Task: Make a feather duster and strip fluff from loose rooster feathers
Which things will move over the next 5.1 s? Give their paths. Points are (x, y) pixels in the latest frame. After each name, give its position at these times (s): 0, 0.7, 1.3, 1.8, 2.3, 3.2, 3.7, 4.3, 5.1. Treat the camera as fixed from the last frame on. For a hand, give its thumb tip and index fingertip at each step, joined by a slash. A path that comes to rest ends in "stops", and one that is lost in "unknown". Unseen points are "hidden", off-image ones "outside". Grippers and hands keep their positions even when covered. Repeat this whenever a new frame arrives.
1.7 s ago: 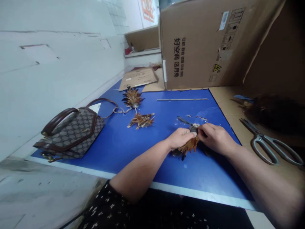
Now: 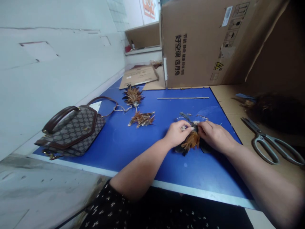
large bundle of brown and black rooster feathers: (192, 139) (188, 141) (192, 146) (192, 138) (189, 138) (191, 139) (191, 141) (189, 136) (191, 135)
dark grey cloth strip: (193, 126) (190, 125) (191, 130) (196, 124) (200, 126) (196, 128) (196, 132) (192, 133) (196, 127)
left hand: (193, 128)/(191, 128) (191, 131)/(190, 129) (189, 135)/(188, 133) (195, 128)/(190, 131) (197, 135)/(191, 135) (196, 130)/(196, 136) (197, 131)/(195, 136) (192, 123)/(190, 130) (195, 126)/(194, 131)
right hand: (201, 129)/(199, 128) (196, 133)/(195, 134) (195, 135)/(191, 131) (200, 129)/(196, 126) (202, 125)/(206, 131) (199, 129)/(198, 128) (199, 131)/(198, 131) (199, 133)/(199, 130) (201, 128)/(199, 128)

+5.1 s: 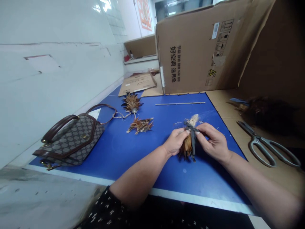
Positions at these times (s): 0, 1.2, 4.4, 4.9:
large bundle of brown and black rooster feathers: (188, 140) (183, 137) (189, 128) (189, 132)
left hand: (191, 131)/(191, 135) (184, 128)/(187, 134) (194, 132)/(187, 119) (178, 123)/(181, 128)
right hand: (196, 133)/(195, 133) (199, 141)/(202, 147) unknown

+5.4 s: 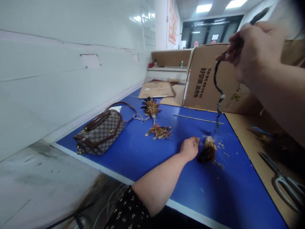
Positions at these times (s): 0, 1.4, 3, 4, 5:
dark grey cloth strip: (216, 76) (140, 125) (146, 127) stops
small bunch of brown feathers with pale fluff: hidden hidden (203, 147) hidden (209, 153)
left hand: (199, 139)/(198, 145) (196, 143)/(199, 146) (209, 147)/(209, 143) unknown
right hand: (237, 30)/(237, 36) (155, 123)/(152, 121) (217, 150)/(211, 148) (211, 157)/(208, 158) (216, 155)/(211, 145)

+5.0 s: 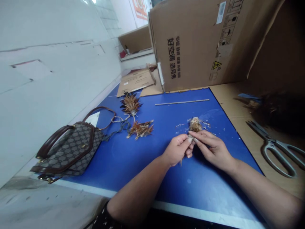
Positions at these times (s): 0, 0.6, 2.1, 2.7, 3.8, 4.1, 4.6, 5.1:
small bunch of brown feathers with pale fluff: (190, 141) (178, 132) (191, 144) (188, 144) (186, 142) (191, 146) (192, 145) (193, 153)
left hand: (194, 138)/(192, 145) (183, 129)/(182, 133) (193, 138)/(193, 139) (190, 136)/(190, 136) (190, 135)/(190, 138) (195, 139)/(196, 144) (196, 140)/(196, 147) (201, 149)/(199, 155)
right hand: (197, 142)/(189, 133) (205, 149)/(208, 149) (204, 146)/(193, 141) (201, 146)/(190, 137) (202, 137)/(201, 138) (198, 143)/(197, 141) (199, 143)/(197, 137) (202, 147)/(195, 146)

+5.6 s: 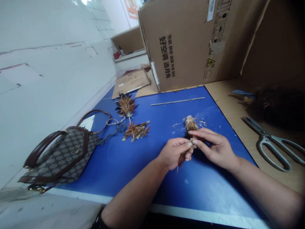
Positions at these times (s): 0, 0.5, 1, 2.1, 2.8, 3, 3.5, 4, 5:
large bundle of brown and black rooster feathers: (191, 127) (191, 127) (191, 127) (186, 137) (196, 128) (197, 128) (203, 124) (202, 124) (207, 121)
small bunch of brown feathers with pale fluff: (187, 150) (187, 150) (173, 138) (174, 139) (174, 139) (173, 139) (175, 142) (180, 142) (185, 139)
left hand: (194, 143)/(193, 150) (193, 141)/(192, 149) (174, 127)/(174, 131) (185, 132)/(179, 137) (184, 132)/(178, 138) (182, 131)/(177, 137) (187, 134)/(181, 141) (188, 147)/(186, 130) (189, 141)/(187, 145)
right hand: (195, 142)/(189, 134) (195, 142)/(187, 137) (189, 145)/(180, 138) (189, 136)/(195, 143) (208, 123)/(213, 131) (211, 121)/(214, 129) (220, 117)/(225, 125) (209, 124)/(207, 119) (190, 140)/(188, 142)

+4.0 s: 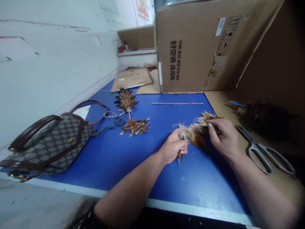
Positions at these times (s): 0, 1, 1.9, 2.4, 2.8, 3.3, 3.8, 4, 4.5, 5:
large bundle of brown and black rooster feathers: (202, 127) (207, 124) (207, 124) (207, 122) (208, 122) (209, 124) (210, 125) (210, 125) (206, 125) (211, 125)
small bunch of brown feathers with pale fluff: (181, 141) (185, 139) (178, 138) (176, 135) (179, 136) (182, 137) (183, 138) (180, 137) (175, 135) (182, 139)
left hand: (190, 145)/(187, 130) (189, 141)/(187, 145) (181, 131)/(177, 136) (184, 131)/(177, 136) (187, 133)/(181, 138) (189, 132)/(187, 138) (191, 132)/(182, 140) (187, 131)/(184, 135) (178, 126)/(177, 133) (183, 129)/(184, 138)
right hand: (209, 127)/(207, 122) (191, 140)/(188, 141) (194, 134)/(192, 134) (199, 130)/(197, 130) (204, 128)/(203, 127) (197, 133)/(195, 130) (194, 136)/(190, 131) (196, 134)/(193, 129) (206, 128)/(204, 125) (192, 143)/(188, 128)

